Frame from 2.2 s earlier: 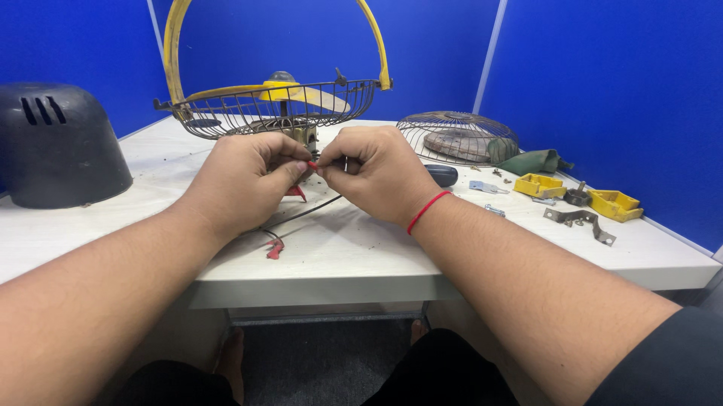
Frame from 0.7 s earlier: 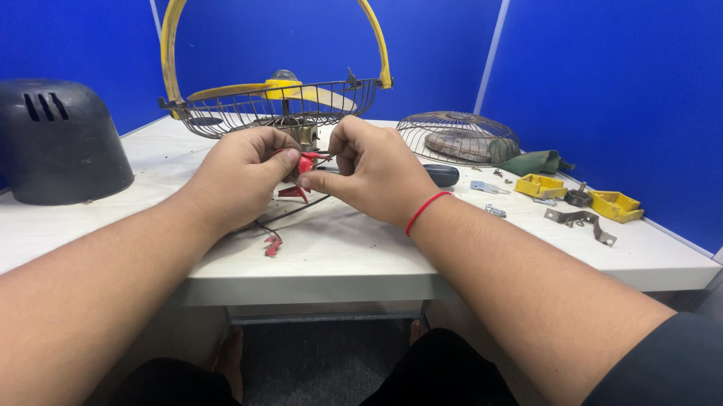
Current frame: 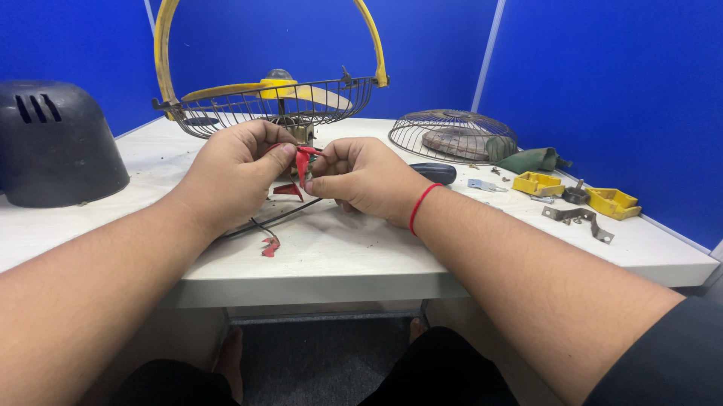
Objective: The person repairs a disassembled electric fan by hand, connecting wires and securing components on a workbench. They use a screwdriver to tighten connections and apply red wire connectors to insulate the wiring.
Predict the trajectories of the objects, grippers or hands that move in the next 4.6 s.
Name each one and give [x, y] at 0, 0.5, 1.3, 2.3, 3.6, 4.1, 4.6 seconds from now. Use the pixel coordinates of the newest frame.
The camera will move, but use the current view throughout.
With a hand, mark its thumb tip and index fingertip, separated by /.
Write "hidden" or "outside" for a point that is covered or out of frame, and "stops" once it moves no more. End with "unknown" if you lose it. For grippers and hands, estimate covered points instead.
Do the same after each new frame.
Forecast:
long red electrical tape strip: [302, 164] [305, 161] [313, 159] [316, 158] [320, 152] [333, 150] [319, 160]
black wire: [302, 206] [296, 207] [304, 199] [323, 194] [322, 196] [332, 200] [315, 196]
left hand: [293, 149]/[302, 150] [292, 151]/[297, 150] [290, 149]/[298, 148] [295, 163]/[295, 161] [294, 152]/[305, 156] [297, 165]/[302, 173] [290, 157]/[294, 159]
right hand: [308, 188]/[310, 183] [306, 183]/[306, 178] [324, 180]/[326, 168] [335, 158]/[333, 147] [349, 158]/[346, 153] [356, 130]/[357, 119] [346, 162]/[344, 154]

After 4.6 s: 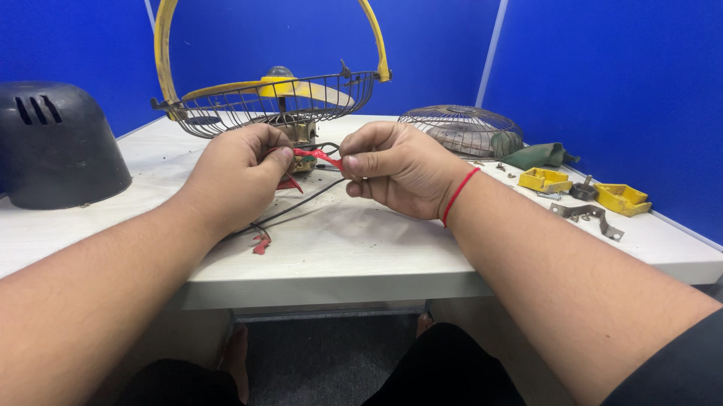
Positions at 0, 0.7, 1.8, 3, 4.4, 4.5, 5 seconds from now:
long red electrical tape strip: [321, 157] [320, 162] [346, 136] [336, 171] [223, 78] [89, 89] outside
black wire: [316, 194] [306, 191] [331, 194] [314, 193] [331, 201] [334, 201] [334, 141]
left hand: [292, 154]/[296, 156] [281, 143]/[289, 144] [299, 168]/[300, 166] [292, 158]/[296, 164] [295, 179]/[294, 178] [297, 177]/[299, 176] [303, 188]/[301, 184]
right hand: [348, 158]/[346, 151] [344, 187]/[333, 174] [374, 118]/[370, 112] [368, 190]/[367, 175] [214, 44]/[219, 31] [112, 48]/[138, 55] outside

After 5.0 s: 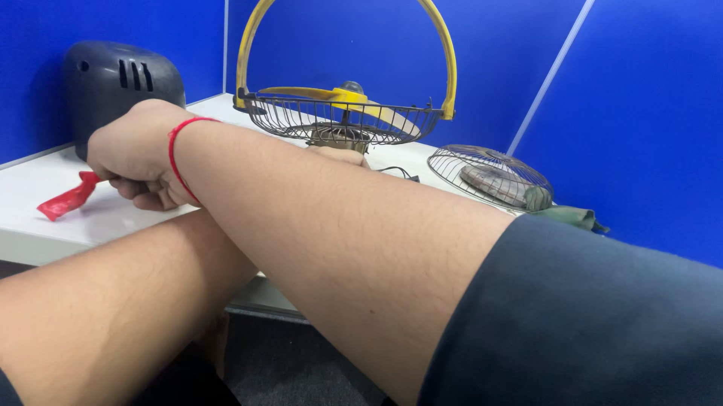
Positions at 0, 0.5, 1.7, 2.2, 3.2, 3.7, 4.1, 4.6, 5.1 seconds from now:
long red electrical tape strip: [68, 198] [41, 185] outside [25, 191] [108, 187] [140, 186] stops
short red electrical tape strip: hidden hidden [380, 200] [374, 206] [375, 207] [381, 197] [386, 189] [382, 182] [387, 183]
black wire: [398, 170] [400, 176] [407, 203] [401, 209] [404, 211] [406, 211] [391, 223] [380, 226] [374, 226]
left hand: [360, 207]/[357, 202] [358, 210]/[353, 200] [367, 203]/[360, 195] [364, 207]/[355, 199] [364, 209]/[356, 199] [362, 205]/[359, 187] [371, 190]/[370, 190] [367, 182]/[375, 186] [372, 177]/[373, 188]
right hand: [94, 174]/[99, 178] [77, 183]/[69, 186] [4, 123]/outside [59, 190]/[45, 180] [88, 182]/[100, 177] [138, 96]/[131, 55] [430, 151]/[420, 143] [392, 192]/[388, 188] [397, 201]/[400, 195]

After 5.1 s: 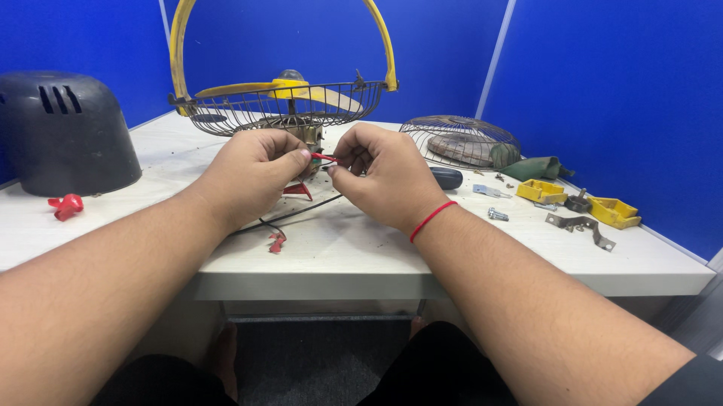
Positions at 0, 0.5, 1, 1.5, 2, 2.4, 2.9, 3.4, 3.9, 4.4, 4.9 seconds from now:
short red electrical tape strip: [324, 157] [324, 163] [354, 147] [343, 154] [349, 149] [319, 160] [332, 170] [323, 176] [324, 178] [325, 180] [320, 186]
black wire: [320, 203] [329, 200] [336, 199] [342, 204] [341, 201] [318, 208] [323, 203] [314, 205] [324, 204] [315, 205] [312, 209]
thin red wire: hidden hidden [328, 166] [327, 187] [319, 199] [319, 199] [319, 199] [319, 199] [319, 199] hidden hidden
left hand: [308, 154]/[314, 164] [309, 162]/[313, 164] [317, 166]/[319, 165] [314, 168]/[323, 183] [344, 176]/[325, 167] [327, 167]/[325, 172] [322, 174]/[327, 167] [315, 176]/[311, 161] [311, 181]/[307, 156] [315, 185]/[311, 161] [317, 188]/[315, 160]
right hand: [335, 173]/[339, 166] [346, 166]/[341, 175] [367, 150]/[367, 156] [358, 155]/[354, 157] [362, 160]/[362, 158] [339, 180]/[339, 173] [347, 175]/[340, 181] [342, 178]/[337, 185] [349, 177]/[336, 178] [325, 191]/[339, 184] [334, 193]/[332, 191]

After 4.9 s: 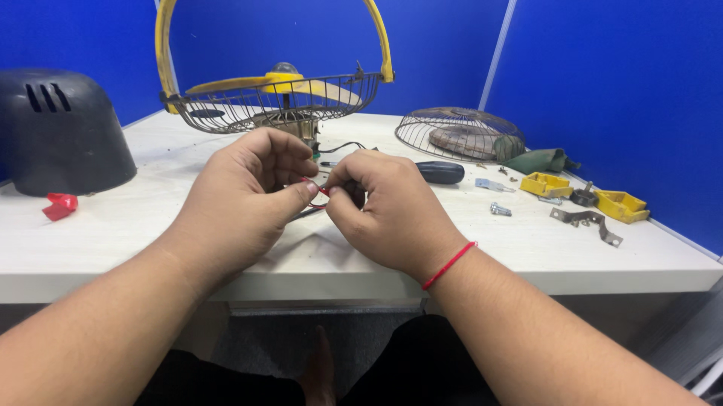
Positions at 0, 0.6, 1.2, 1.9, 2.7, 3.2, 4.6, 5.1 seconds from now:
short red electrical tape strip: [317, 187] [298, 182] [307, 180] [303, 184] [299, 177] [308, 180] [309, 184] [314, 188]
left hand: [315, 189]/[312, 161] [320, 184]/[315, 179] [317, 191]/[312, 165] [303, 196]/[309, 161] [319, 187]/[310, 160] [313, 191]/[310, 159] [304, 194]/[309, 159] [305, 195]/[310, 165]

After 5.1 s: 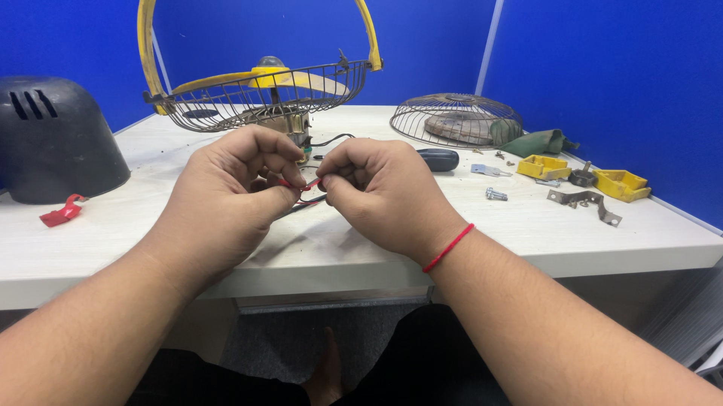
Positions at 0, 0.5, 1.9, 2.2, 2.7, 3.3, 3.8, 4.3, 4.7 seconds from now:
short red electrical tape strip: [305, 185] [341, 177] [321, 174] [320, 175] [320, 175] [316, 173] [313, 164] [312, 164] [322, 152]
black wire: [312, 201] [325, 196] [326, 197] [327, 198] [328, 196] [318, 202] [312, 201] stops
left hand: [296, 192]/[300, 162] [308, 185]/[296, 130] [318, 192]/[316, 168] [314, 193]/[321, 178] [317, 198]/[313, 191] [299, 178]/[302, 185] [290, 164]/[293, 170] [289, 167]/[291, 169] [301, 161]/[298, 142]
right hand: [325, 187]/[317, 182] [342, 157]/[337, 143] [331, 167]/[324, 157] [332, 166]/[330, 157] [332, 165]/[330, 159] [331, 172]/[331, 166] [332, 164]/[332, 151] [331, 162]/[327, 158] [344, 147]/[339, 144]

